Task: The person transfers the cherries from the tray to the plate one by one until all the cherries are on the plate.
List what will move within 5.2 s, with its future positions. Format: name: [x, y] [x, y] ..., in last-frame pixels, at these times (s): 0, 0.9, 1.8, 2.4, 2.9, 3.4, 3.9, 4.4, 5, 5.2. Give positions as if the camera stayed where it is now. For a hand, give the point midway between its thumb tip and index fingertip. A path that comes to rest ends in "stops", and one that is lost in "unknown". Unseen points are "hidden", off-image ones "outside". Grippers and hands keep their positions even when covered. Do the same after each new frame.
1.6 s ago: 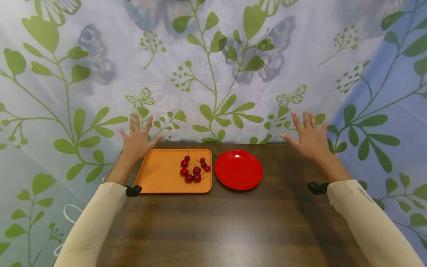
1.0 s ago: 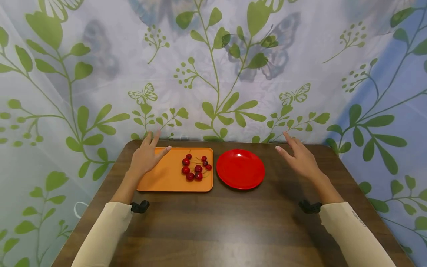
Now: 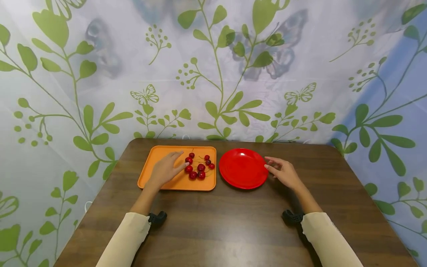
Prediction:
red cherry with stem: [189, 169] [189, 169] [189, 169] [189, 168] [190, 168] [188, 166] [188, 163] [196, 161] [208, 158] [213, 157]
left hand: [188, 158] [192, 162] [192, 167] [192, 168] [194, 169] [192, 167] [192, 163] [199, 161] [212, 158] [216, 157]

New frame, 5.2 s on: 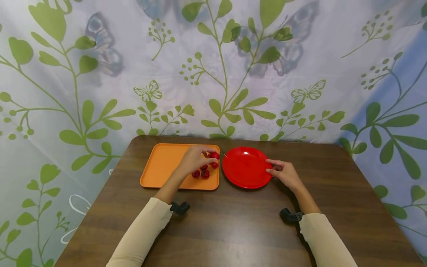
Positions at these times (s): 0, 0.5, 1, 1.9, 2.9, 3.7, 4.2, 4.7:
red cherry with stem: [216, 156] [223, 156] [231, 156] [235, 154] [244, 155] [253, 159] [255, 162] [255, 164]
left hand: [219, 157] [229, 157] [237, 157] [240, 155] [252, 158] [259, 161] [261, 162] [259, 157]

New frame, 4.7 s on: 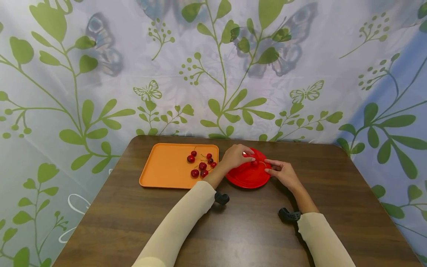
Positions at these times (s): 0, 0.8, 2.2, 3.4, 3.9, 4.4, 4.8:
left hand: [257, 157] [236, 155] [202, 154] [197, 173] stops

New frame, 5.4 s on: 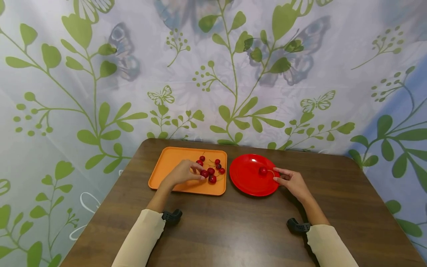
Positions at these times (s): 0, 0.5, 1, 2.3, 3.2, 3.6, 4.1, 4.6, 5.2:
red cherry with stem: [204, 174] [208, 168] [218, 165] [250, 171] [260, 174] [260, 174] stops
left hand: [208, 176] [212, 170] [222, 167] [255, 173] [264, 175] [264, 176] [267, 176] [268, 176] [265, 174]

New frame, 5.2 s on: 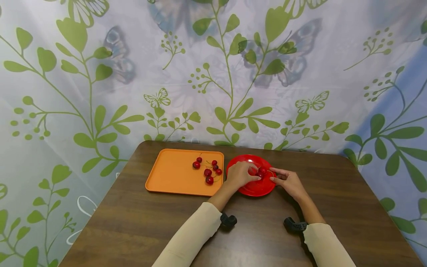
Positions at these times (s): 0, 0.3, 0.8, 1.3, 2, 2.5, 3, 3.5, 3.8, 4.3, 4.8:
left hand: [262, 174] [259, 169] [254, 168] [246, 169] [230, 170] [217, 168] [212, 173] [214, 178] [214, 180] stops

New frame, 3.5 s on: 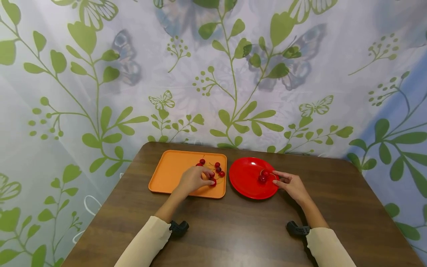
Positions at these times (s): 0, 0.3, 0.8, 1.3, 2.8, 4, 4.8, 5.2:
red cherry with stem: [213, 182] [213, 182] [213, 182] [213, 182] [223, 172] [243, 176] [256, 183] [258, 184]
left hand: [217, 180] [217, 182] [217, 184] [217, 184] [227, 174] [248, 177] [261, 185] [262, 186]

